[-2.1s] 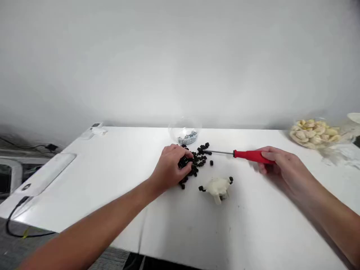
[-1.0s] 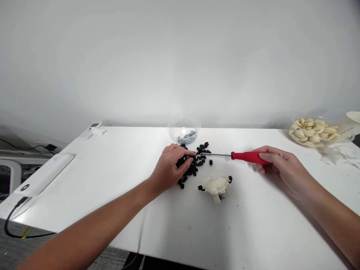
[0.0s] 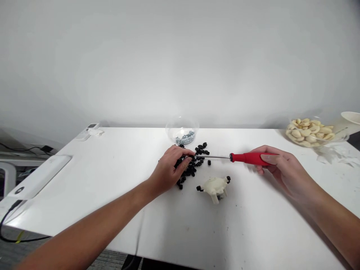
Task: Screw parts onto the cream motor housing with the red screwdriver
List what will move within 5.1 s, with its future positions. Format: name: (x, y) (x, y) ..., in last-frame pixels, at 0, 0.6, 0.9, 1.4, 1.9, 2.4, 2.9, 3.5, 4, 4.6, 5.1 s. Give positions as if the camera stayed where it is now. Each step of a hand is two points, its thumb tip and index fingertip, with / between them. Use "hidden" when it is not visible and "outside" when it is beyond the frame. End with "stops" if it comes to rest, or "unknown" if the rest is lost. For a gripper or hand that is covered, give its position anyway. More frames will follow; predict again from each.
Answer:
left hand: (189, 159)/(194, 156) (189, 159)/(193, 157) (187, 158)/(192, 158) (188, 159)/(193, 158) (190, 162)/(194, 158) (192, 161)/(194, 160) (191, 159)/(193, 159) (190, 158)/(193, 157) (189, 155)/(192, 149) (192, 162)/(195, 154) (193, 163)/(195, 156)
right hand: (259, 157)/(251, 159) (258, 157)/(252, 160) (258, 158)/(252, 160) (256, 158)/(250, 162) (256, 158)/(251, 162) (258, 157)/(251, 161) (259, 158)/(252, 161) (258, 157)/(251, 160) (256, 150)/(256, 171) (257, 149)/(257, 171) (251, 158)/(248, 162)

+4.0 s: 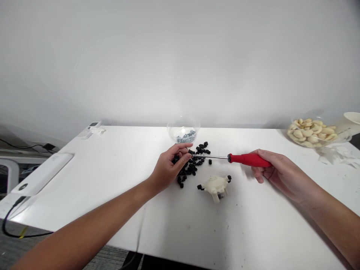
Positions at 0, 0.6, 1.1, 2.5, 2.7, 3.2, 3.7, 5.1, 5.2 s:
red screwdriver: (237, 158) (239, 161) (239, 161) (242, 152) (243, 148) (244, 154) (243, 154) (241, 156) (241, 156)
left hand: (190, 154)/(192, 147) (193, 161)/(196, 153) (193, 162)/(196, 155) (191, 160)/(194, 153) (192, 162)/(196, 155) (193, 162)/(196, 157) (190, 160)/(194, 154) (184, 149)/(185, 154) (184, 152)/(185, 161)
right hand: (257, 149)/(257, 170) (258, 148)/(258, 170) (252, 157)/(249, 162) (260, 147)/(259, 162) (262, 145)/(251, 156) (262, 148)/(264, 163) (261, 149)/(264, 162) (259, 151)/(262, 164) (259, 151)/(263, 164)

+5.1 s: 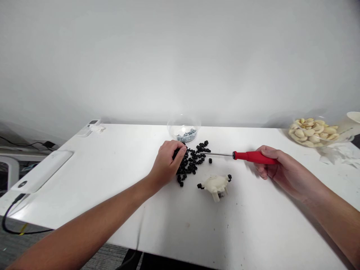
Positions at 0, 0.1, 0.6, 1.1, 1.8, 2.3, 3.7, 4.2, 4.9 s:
red screwdriver: (242, 155) (242, 155) (242, 155) (241, 156) (240, 157) (242, 153) (238, 153) (253, 153) (245, 158)
pile of small black parts: (190, 160) (190, 160) (190, 160) (190, 160) (190, 160) (190, 160) (189, 157) (189, 155) (182, 156)
left hand: (184, 148)/(186, 153) (184, 150)/(185, 159) (190, 156)/(191, 163) (190, 156)/(193, 159) (192, 159)/(194, 157) (189, 154)/(188, 152) (195, 163)/(201, 153) (190, 153)/(189, 153) (155, 136)/(170, 137)
right hand: (261, 150)/(263, 164) (260, 150)/(264, 164) (259, 150)/(263, 163) (259, 151)/(262, 163) (258, 152)/(260, 164) (260, 149)/(263, 161) (253, 152)/(255, 158) (272, 148)/(276, 155) (264, 155)/(267, 160)

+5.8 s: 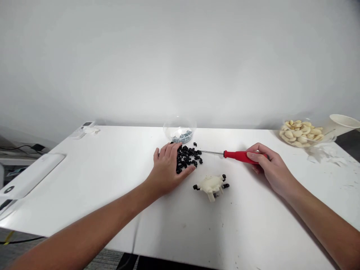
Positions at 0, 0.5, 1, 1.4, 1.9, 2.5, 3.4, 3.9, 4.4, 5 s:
red screwdriver: (231, 154) (222, 157) (235, 150) (242, 157) (227, 158) (227, 155) (231, 154) stops
left hand: (193, 165)/(184, 144) (193, 166)/(188, 146) (183, 162)/(188, 147) (192, 163)/(189, 149) (196, 172)/(192, 150) (189, 160)/(188, 156) (185, 157)/(187, 157) (187, 157)/(189, 157) (187, 158)/(189, 153) (190, 161)/(189, 155)
right hand: (247, 153)/(250, 159) (235, 159)/(233, 157) (252, 145)/(251, 152) (260, 149)/(262, 154) (244, 152)/(241, 156) (248, 149)/(244, 157) (254, 146)/(244, 152) stops

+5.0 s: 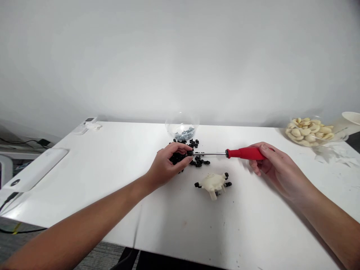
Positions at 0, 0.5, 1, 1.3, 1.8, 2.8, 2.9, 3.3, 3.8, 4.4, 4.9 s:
small black plastic part: (191, 154) (190, 154) (191, 154) (191, 154) (193, 157) (194, 160) (195, 160) (194, 159) (194, 159) (195, 159) (199, 182)
left hand: (192, 158)/(191, 152) (192, 160)/(188, 154) (194, 160)/(188, 154) (193, 160)/(188, 156) (194, 161)/(191, 156) (195, 165)/(196, 158) (195, 164)/(196, 158) (195, 165)/(196, 157) (195, 166)/(198, 155) (194, 165)/(197, 157) (192, 161)/(195, 159)
right hand: (259, 145)/(249, 152) (260, 145)/(248, 152) (261, 145)/(249, 152) (260, 145)/(248, 152) (261, 143)/(250, 153) (262, 143)/(254, 156) (262, 144)/(257, 159) (263, 143)/(256, 158) (262, 143)/(255, 158) (261, 144)/(251, 155) (260, 143)/(253, 155)

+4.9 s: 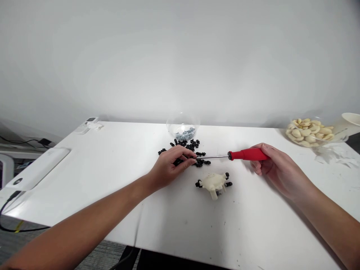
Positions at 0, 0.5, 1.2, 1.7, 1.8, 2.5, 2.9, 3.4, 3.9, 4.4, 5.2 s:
red screwdriver: (236, 154) (238, 150) (237, 151) (231, 149) stops
cream motor housing: (214, 183) (214, 183) (213, 186) (209, 189) stops
small black plastic part: (200, 181) (200, 181) (200, 179) (198, 163) (197, 160) (195, 160) (195, 156) (197, 159) (198, 160) stops
left hand: (193, 160)/(196, 158) (196, 169)/(200, 168) (199, 182)/(204, 180) (196, 164)/(198, 165) (195, 161)/(197, 163) (196, 162)/(199, 162) (195, 158)/(202, 155) (198, 165)/(195, 158) stops
right hand: (261, 144)/(253, 155) (260, 142)/(260, 155) (257, 143)/(257, 155) (244, 157)/(242, 146) (244, 157)/(242, 147) (202, 161)/(194, 159) (203, 161)/(197, 159) (204, 159)/(198, 156) (203, 161)/(198, 159) (202, 162)/(199, 161) (202, 163)/(199, 161)

